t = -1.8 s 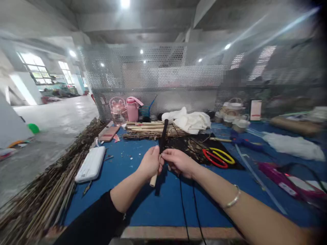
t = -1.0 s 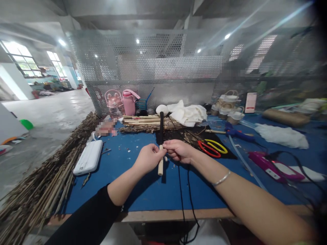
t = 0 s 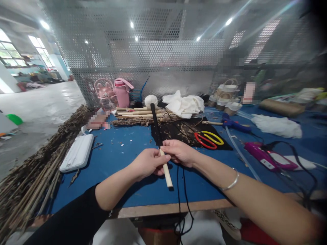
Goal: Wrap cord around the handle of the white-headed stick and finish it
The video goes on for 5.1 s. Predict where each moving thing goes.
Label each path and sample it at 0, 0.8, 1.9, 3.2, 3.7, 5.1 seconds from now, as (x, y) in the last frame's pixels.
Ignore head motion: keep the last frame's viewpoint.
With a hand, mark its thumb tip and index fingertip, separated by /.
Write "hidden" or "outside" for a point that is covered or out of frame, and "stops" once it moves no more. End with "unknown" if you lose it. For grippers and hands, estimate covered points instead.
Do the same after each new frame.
black cord: (182, 192) (182, 189) (182, 191) (186, 194) (187, 193) (191, 194)
left hand: (174, 155)/(167, 162) (177, 157)/(167, 164) (175, 156)/(174, 161) (176, 160)/(167, 167) (176, 157)/(171, 165) (173, 154)/(165, 161)

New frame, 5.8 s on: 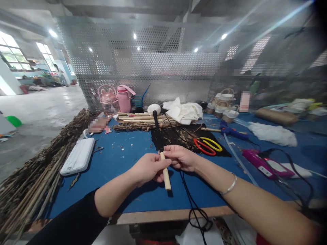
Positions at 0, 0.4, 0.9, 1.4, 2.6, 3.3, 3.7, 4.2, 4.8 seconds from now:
black cord: (191, 201) (191, 202) (191, 201) (192, 202) (194, 204) (195, 206) (194, 201) (193, 200) (190, 193)

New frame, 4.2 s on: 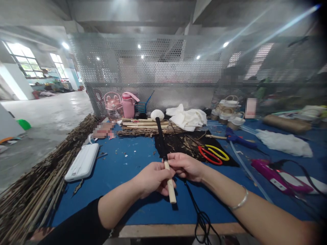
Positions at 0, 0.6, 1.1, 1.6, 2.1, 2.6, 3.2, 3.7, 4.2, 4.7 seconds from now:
white-headed wooden stick: (165, 156) (168, 156) (167, 154) (166, 156) (166, 157) (165, 155) (165, 157) (159, 153) (147, 162) (134, 160)
black cord: (199, 214) (196, 207) (197, 208) (200, 215) (197, 211) (196, 210) (196, 207) (194, 205) hidden hidden
left hand: (179, 173)/(175, 178) (181, 174)/(175, 178) (179, 171)/(174, 176) (180, 173)/(172, 178) (177, 170)/(175, 176) (178, 168)/(173, 174) (179, 170)/(173, 175) (163, 162)/(164, 164) (145, 173)/(146, 183) (136, 172)/(136, 180)
right hand: (167, 162)/(169, 163) (169, 158)/(172, 160) (169, 160)/(174, 161) (165, 161)/(167, 164) (165, 161)/(166, 164) (167, 162)/(166, 163) (168, 162)/(169, 162) (162, 165)/(161, 163) unknown

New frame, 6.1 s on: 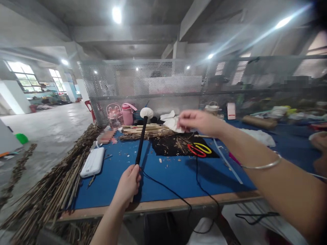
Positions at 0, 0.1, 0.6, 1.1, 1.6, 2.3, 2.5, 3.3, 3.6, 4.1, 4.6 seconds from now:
white-headed wooden stick: (139, 155) (138, 156) (143, 153) (146, 140) (150, 143) (148, 144) (148, 144) (154, 147) (154, 146) (152, 142) (149, 137)
black cord: (191, 206) (191, 206) (184, 207) (168, 194) (166, 194) (170, 189) (170, 189) (174, 189) (174, 187) (175, 188) (177, 202)
left hand: (140, 164)/(140, 172) (140, 164)/(140, 172) (142, 163)/(145, 164) (146, 145)/(148, 148) (150, 150)/(152, 154) (151, 149)/(151, 153) (152, 149)/(151, 154) (162, 152)/(157, 155) (160, 153)/(160, 155) (154, 148)/(153, 152) (149, 142)/(151, 146)
right hand: (182, 126)/(182, 128) (179, 144)/(178, 142) (164, 119)/(166, 122) (149, 144)/(148, 146) (154, 158)/(149, 149) (150, 149)/(152, 153) (149, 151)/(152, 153) (154, 150)/(156, 149) (155, 151)/(155, 152) (153, 151)/(157, 153) (176, 163)/(174, 158)

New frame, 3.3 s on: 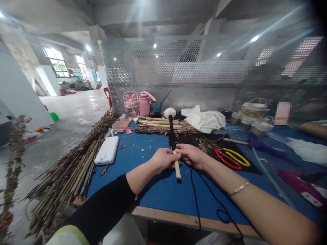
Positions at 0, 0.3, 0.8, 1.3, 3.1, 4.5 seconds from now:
white-headed wooden stick: (174, 145) (174, 144) (173, 140) (170, 132) (161, 128) (174, 135)
black cord: (196, 201) (197, 200) (199, 203) (196, 215) (182, 189) (189, 201)
left hand: (184, 153)/(177, 156) (181, 154)/(180, 157) (174, 146)/(173, 152) (170, 139)/(171, 143) (160, 136)/(163, 140) (173, 145)/(173, 151)
right hand: (173, 148)/(175, 148) (175, 150)/(174, 151) (174, 151)/(177, 154) (198, 168)/(197, 162) (174, 108)/(173, 110) (173, 155)/(170, 148)

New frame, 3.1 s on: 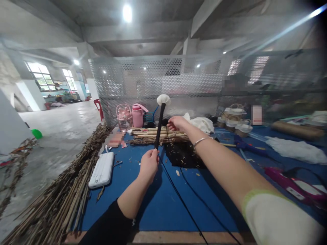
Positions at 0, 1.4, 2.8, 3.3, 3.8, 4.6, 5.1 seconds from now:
white-headed wooden stick: (157, 141) (170, 147) (174, 156) (179, 157) stops
black cord: (184, 203) (193, 217) (203, 213) (203, 215) (214, 219) (218, 211) (221, 213)
left hand: (157, 149)/(161, 153) (170, 158)/(171, 164) (186, 165)/(181, 170) (188, 170)/(187, 171) (186, 168)/(182, 174) (187, 168)/(188, 175) (189, 172)/(186, 174)
right hand: (167, 120)/(166, 122) (171, 167)/(167, 161) (175, 162)/(179, 163) (179, 163)/(175, 162) (179, 165)/(180, 166) (181, 163)/(178, 163) (181, 165)/(176, 163)

